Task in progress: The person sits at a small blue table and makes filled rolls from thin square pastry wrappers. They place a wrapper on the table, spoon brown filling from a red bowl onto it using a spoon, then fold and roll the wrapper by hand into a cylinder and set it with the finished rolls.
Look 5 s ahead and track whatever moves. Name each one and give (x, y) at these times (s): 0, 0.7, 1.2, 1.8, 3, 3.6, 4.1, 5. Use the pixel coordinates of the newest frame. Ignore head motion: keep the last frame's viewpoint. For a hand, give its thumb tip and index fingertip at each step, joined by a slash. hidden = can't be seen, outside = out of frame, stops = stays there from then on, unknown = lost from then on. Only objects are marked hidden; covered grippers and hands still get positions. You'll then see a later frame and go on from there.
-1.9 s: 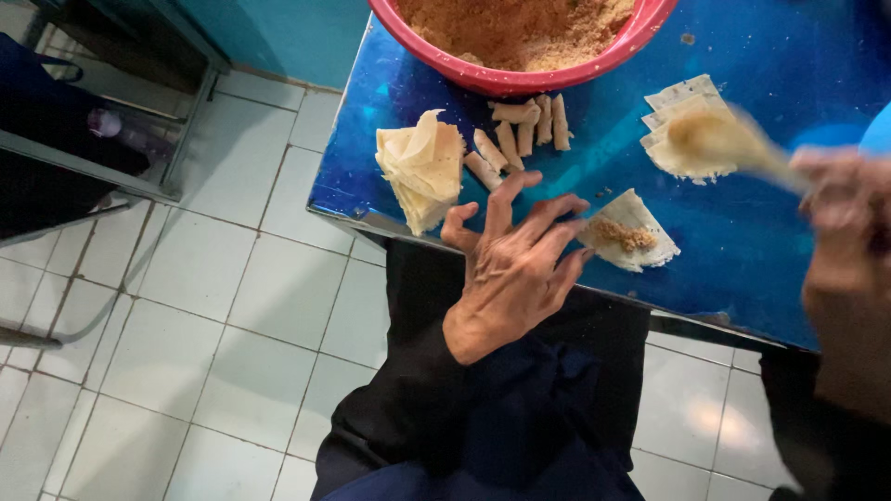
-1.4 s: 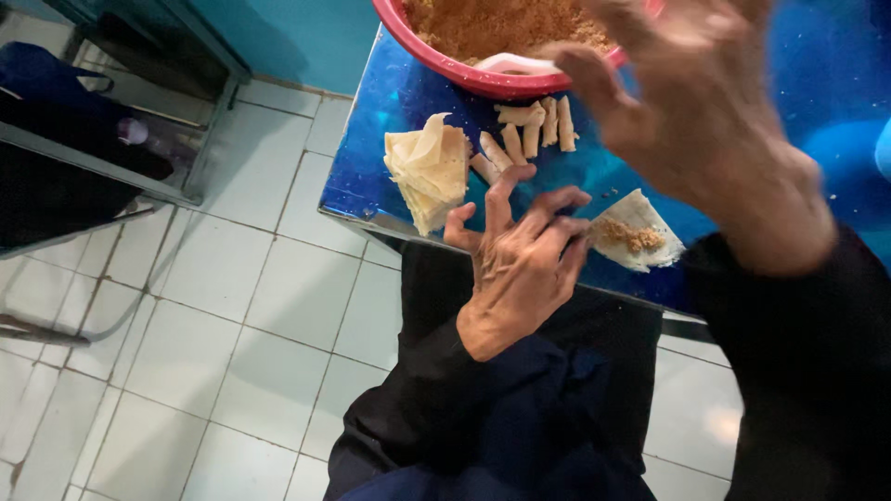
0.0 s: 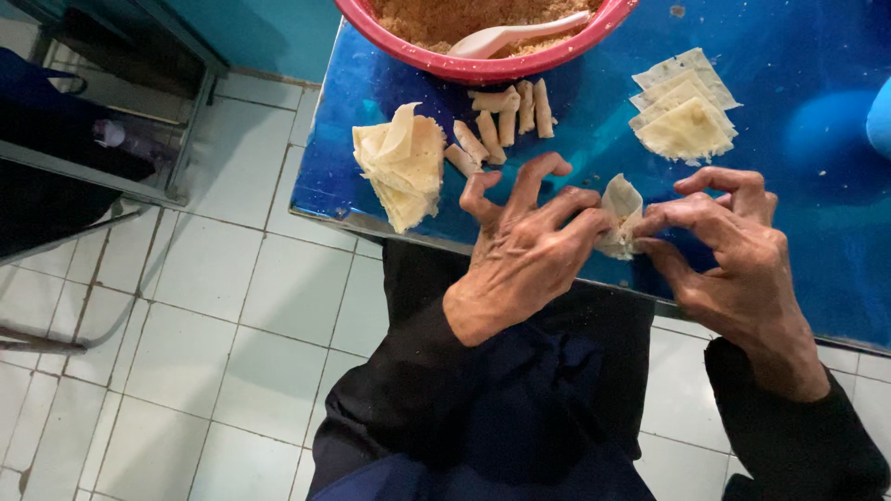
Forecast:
thin pastry wrapper: (621, 223) (616, 218) (623, 211) (619, 199) (620, 191) (617, 150) (497, 131) (497, 131)
left hand: (594, 231)/(603, 224) (602, 243)/(593, 227) (607, 208)/(618, 190) (610, 214)/(610, 196) (601, 197)/(602, 179) (480, 136)/(467, 85) (453, 146)/(475, 97) (618, 147)/(701, 92)
right hand: (641, 249)/(648, 227) (627, 244)/(629, 223) (637, 221)/(646, 198) (633, 221)/(636, 204) (644, 208)/(639, 186) (639, 166)/(633, 139) (565, 153)/(565, 125) (692, 150)/(706, 136)

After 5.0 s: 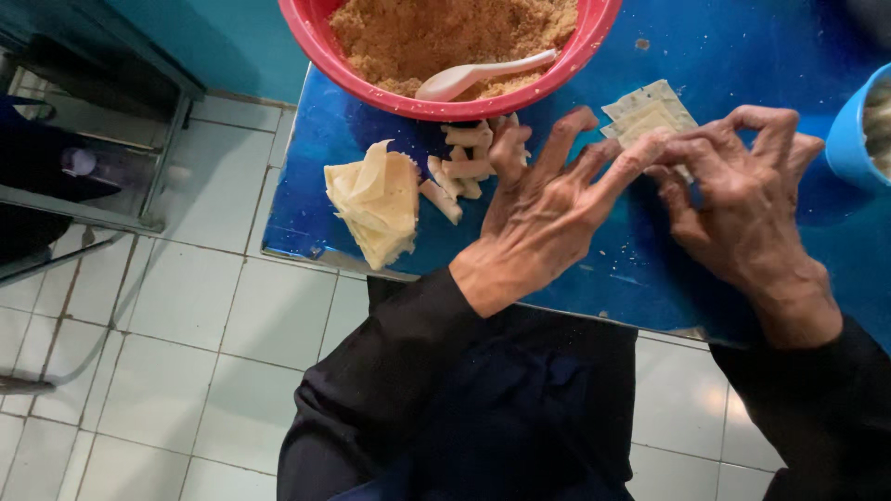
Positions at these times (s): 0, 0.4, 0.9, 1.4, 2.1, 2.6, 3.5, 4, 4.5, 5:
white plastic spoon: (479, 71) (479, 71) (479, 71) (479, 71) (479, 71) (479, 71) (479, 71) (479, 71) (479, 71) (493, 57)
thin pastry wrapper: (660, 139) (660, 139) (660, 139) (660, 139) (648, 146) (648, 147) (768, 132) (550, 246) (556, 236) (547, 229)
left hand: (589, 180)/(663, 130) (572, 185)/(644, 141) (567, 182)/(645, 131) (579, 177)/(641, 125) (573, 176)/(628, 111) (572, 173)/(621, 123) (587, 188)/(609, 166) (553, 241)/(567, 195) (523, 257)/(523, 231) (534, 246)/(517, 217)
right hand: (661, 178)/(673, 165) (658, 181)/(669, 166) (648, 183)/(647, 155) (649, 178)/(638, 157) (643, 180)/(644, 174) (643, 177)/(653, 169) (798, 92)/(788, 84) (574, 242)/(561, 220) (627, 251)/(618, 239) (533, 38)/(548, 21)

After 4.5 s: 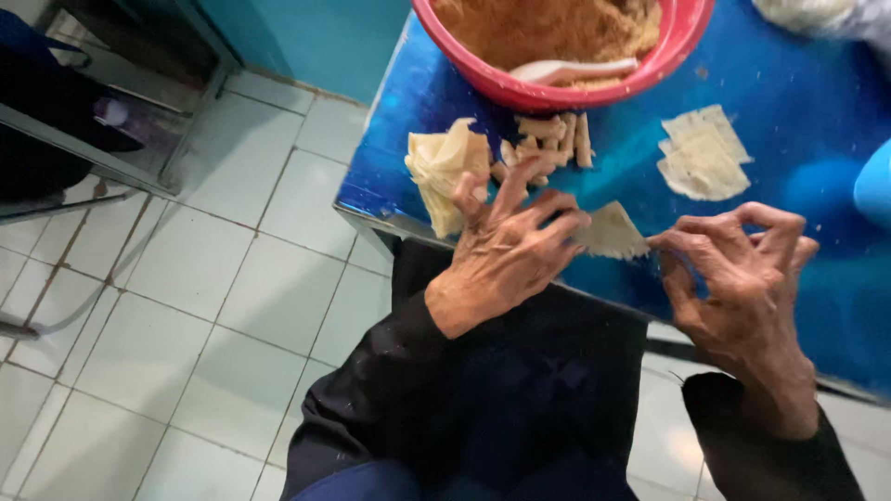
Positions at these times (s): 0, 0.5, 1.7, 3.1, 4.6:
white plastic spoon: (568, 68) (572, 63) (585, 53) (637, 229) (538, 78)
left hand: (572, 251)/(578, 226) (587, 240)/(574, 211) (596, 245)/(574, 213) (567, 253)/(563, 226) (567, 236)/(562, 232)
right hand: (668, 259)/(662, 246) (606, 54)/(619, 41) (620, 52)/(627, 40) (666, 238)/(663, 229) (658, 220)/(665, 198)

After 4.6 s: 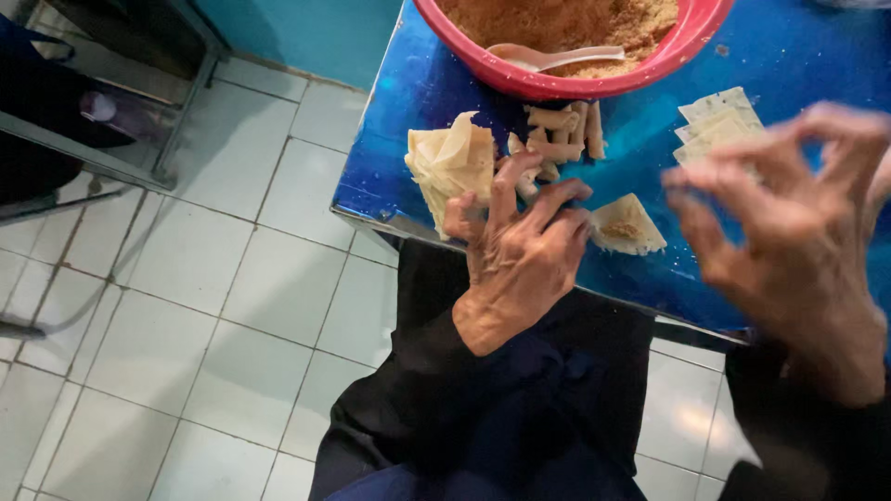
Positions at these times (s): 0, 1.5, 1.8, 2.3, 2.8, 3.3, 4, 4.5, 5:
thin pastry wrapper: (626, 227) (625, 226) (627, 224) (625, 217) (627, 214) (630, 211) (620, 195) (625, 165) (697, 171)
left hand: (580, 231)/(576, 227) (598, 243)/(601, 240) (597, 234)/(604, 229) (608, 231)/(621, 213) (608, 229)/(624, 212) (604, 219)/(616, 211) (564, 179)/(587, 141) (532, 155)/(532, 104) (506, 147)/(521, 91)
right hand: (678, 212)/(685, 188) (625, 252)/(631, 237) (623, 256)/(638, 232) (624, 243)/(633, 218) (631, 233)/(642, 218) (631, 225)/(639, 211) (624, 232)/(641, 179) (644, 182)/(644, 155) (664, 193)/(684, 171)

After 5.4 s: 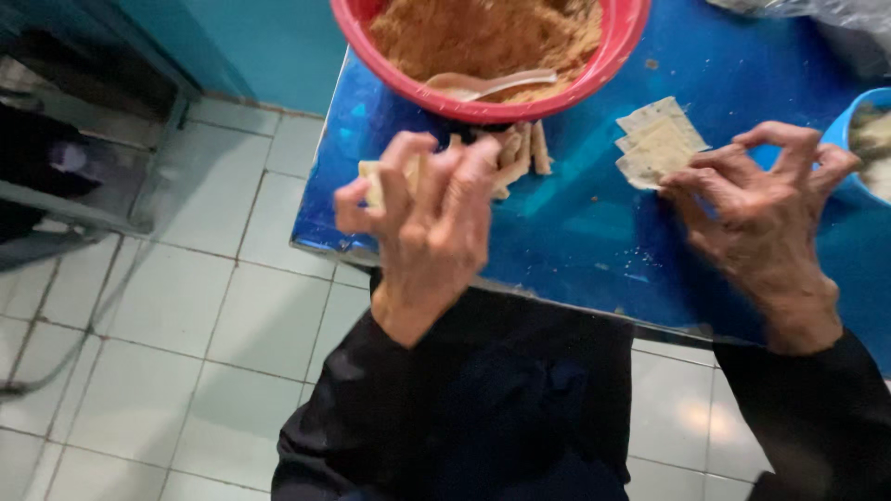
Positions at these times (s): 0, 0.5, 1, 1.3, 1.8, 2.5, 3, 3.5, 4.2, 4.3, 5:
white plastic spoon: (487, 86) (487, 86) (487, 86) (487, 86) (487, 86) (494, 73) (509, 39) (538, 37) (671, 234) (667, 248) (648, 264)
thin pastry wrapper: (547, 167) (453, 152) stops
speckled thin pastry wrapper: (660, 156) (681, 143) (723, 106) (738, 116) (603, 251) (607, 265) stops
left hand: (481, 172)/(489, 142) (603, 182)/(686, 124) (633, 216)/(639, 168) (627, 214)/(663, 140) (558, 273)/(565, 253) (572, 276)/(580, 246) (578, 275)/(594, 238) (576, 276)/(594, 240) (576, 297)/(572, 259) (575, 293)/(566, 261) (571, 293)/(564, 264)
right hand: (669, 194)/(682, 182) (698, 141)/(705, 137) (756, 97)/(757, 103) (765, 115)/(774, 114) (602, 294)/(603, 277) (549, 69)/(559, 54) (564, 54)/(572, 34) outside/(600, 6) (745, 236)/(727, 232) (730, 251)/(717, 247) (707, 286)/(701, 278)

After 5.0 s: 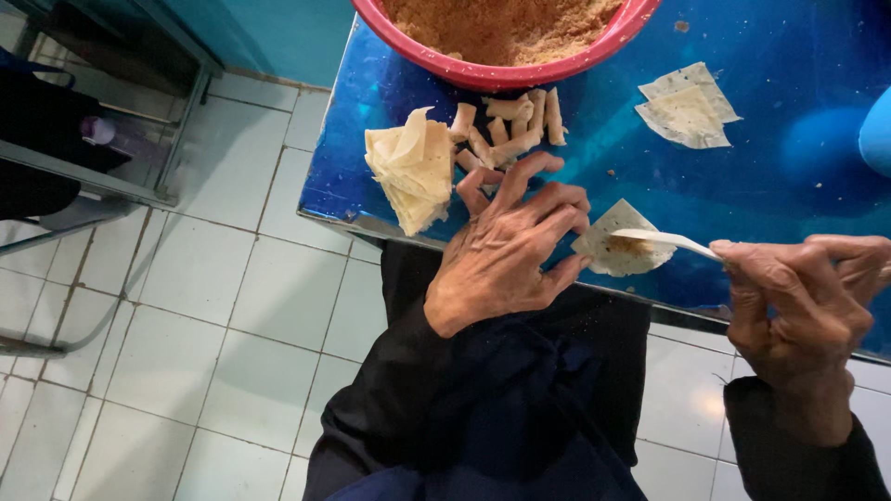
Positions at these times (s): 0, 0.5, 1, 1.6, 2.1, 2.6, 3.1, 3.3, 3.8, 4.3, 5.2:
white plastic spoon: (667, 239) (672, 242) (673, 147) (675, 275) (663, 271) (741, 175) (481, 48) stops
left hand: (582, 266)/(575, 236) (585, 267)/(575, 235) (585, 270)/(577, 231) (590, 275)/(581, 229) (586, 279)/(577, 236) (589, 274)/(582, 227) (578, 271)/(573, 228) (576, 267)/(575, 231) (571, 255)/(575, 244) (585, 249)/(593, 238) (597, 264)/(614, 249)
right hand: (730, 263)/(723, 255) (737, 271)/(729, 260) (770, 202)/(770, 189) (744, 312)/(732, 303) (725, 306)/(723, 299) (827, 236)/(830, 200) (603, 85)/(595, 60) (697, 213)/(704, 202) (656, 259)/(674, 257) (655, 261)/(671, 248) (635, 278)/(654, 245)

